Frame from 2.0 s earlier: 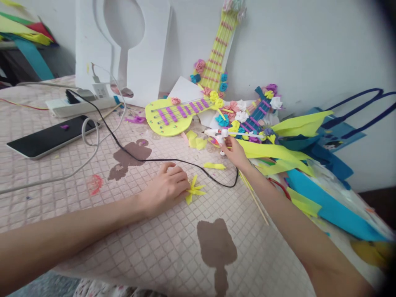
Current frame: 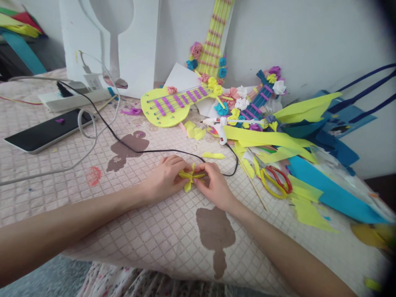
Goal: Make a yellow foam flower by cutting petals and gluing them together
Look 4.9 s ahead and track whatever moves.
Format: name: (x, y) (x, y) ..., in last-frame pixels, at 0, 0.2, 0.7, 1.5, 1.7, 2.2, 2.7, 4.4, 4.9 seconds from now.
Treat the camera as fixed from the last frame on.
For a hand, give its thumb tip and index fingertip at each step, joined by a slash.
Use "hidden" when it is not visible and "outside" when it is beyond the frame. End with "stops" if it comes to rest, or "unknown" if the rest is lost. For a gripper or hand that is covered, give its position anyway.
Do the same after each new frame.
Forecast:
plastic cup of yellow drink: (377, 236) (377, 236) (377, 236) (377, 236) (377, 236) (377, 236) (377, 236) (332, 273) hidden
right hand: (196, 180)/(196, 174) (197, 180)/(196, 174) (195, 180)/(195, 174) (199, 179)/(196, 173) (198, 181)/(197, 174) (198, 180)/(197, 173) (224, 174)/(222, 168) (264, 242)/(266, 217) (287, 276)/(313, 229)

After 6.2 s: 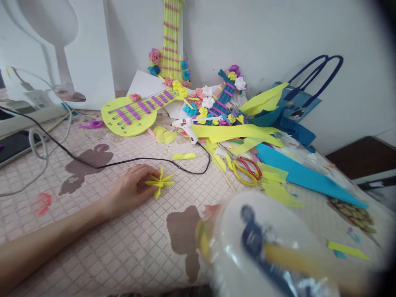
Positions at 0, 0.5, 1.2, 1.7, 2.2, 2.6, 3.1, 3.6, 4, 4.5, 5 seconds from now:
wooden skewer: (223, 175) (223, 175) (223, 175) (223, 175) (223, 175) (223, 175) (231, 183) (161, 193) (155, 196) stops
left hand: (157, 187)/(160, 178) (156, 186)/(160, 179) (148, 189)/(158, 172) (141, 173)/(144, 166) (148, 177)/(151, 174) (144, 172)/(147, 167) (144, 174)/(146, 173) (138, 174)/(142, 174) (152, 204)/(156, 195) (151, 198)/(158, 196) (152, 197)/(156, 197)

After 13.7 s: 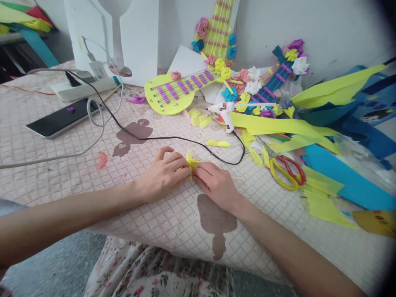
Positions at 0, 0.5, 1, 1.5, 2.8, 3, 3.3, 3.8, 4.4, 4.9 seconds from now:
yellow paper flower: (191, 163) (191, 164) (190, 164) (191, 166) (189, 169) stops
left hand: (189, 174)/(189, 176) (189, 173)/(188, 175) (188, 173)/(187, 175) (187, 171)/(185, 174) (185, 175)/(184, 179) (184, 177)/(183, 181) (184, 180)/(186, 178) (184, 180)/(186, 182) stops
right hand: (196, 176)/(193, 177) (196, 176)/(193, 178) (196, 175)/(192, 176) (198, 179)/(200, 185) (193, 178)/(194, 180) (193, 178)/(194, 182) (193, 179)/(193, 181) stops

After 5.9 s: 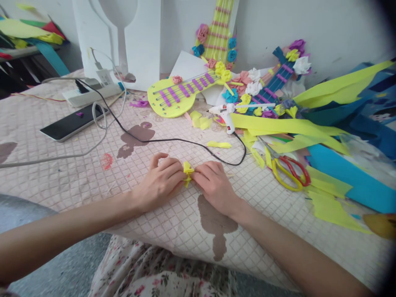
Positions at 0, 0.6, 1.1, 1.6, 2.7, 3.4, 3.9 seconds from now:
right hand: (194, 180)/(191, 181) (192, 180)/(192, 182) (190, 185)/(197, 190) (191, 186)/(195, 192) (194, 183)/(193, 186) stops

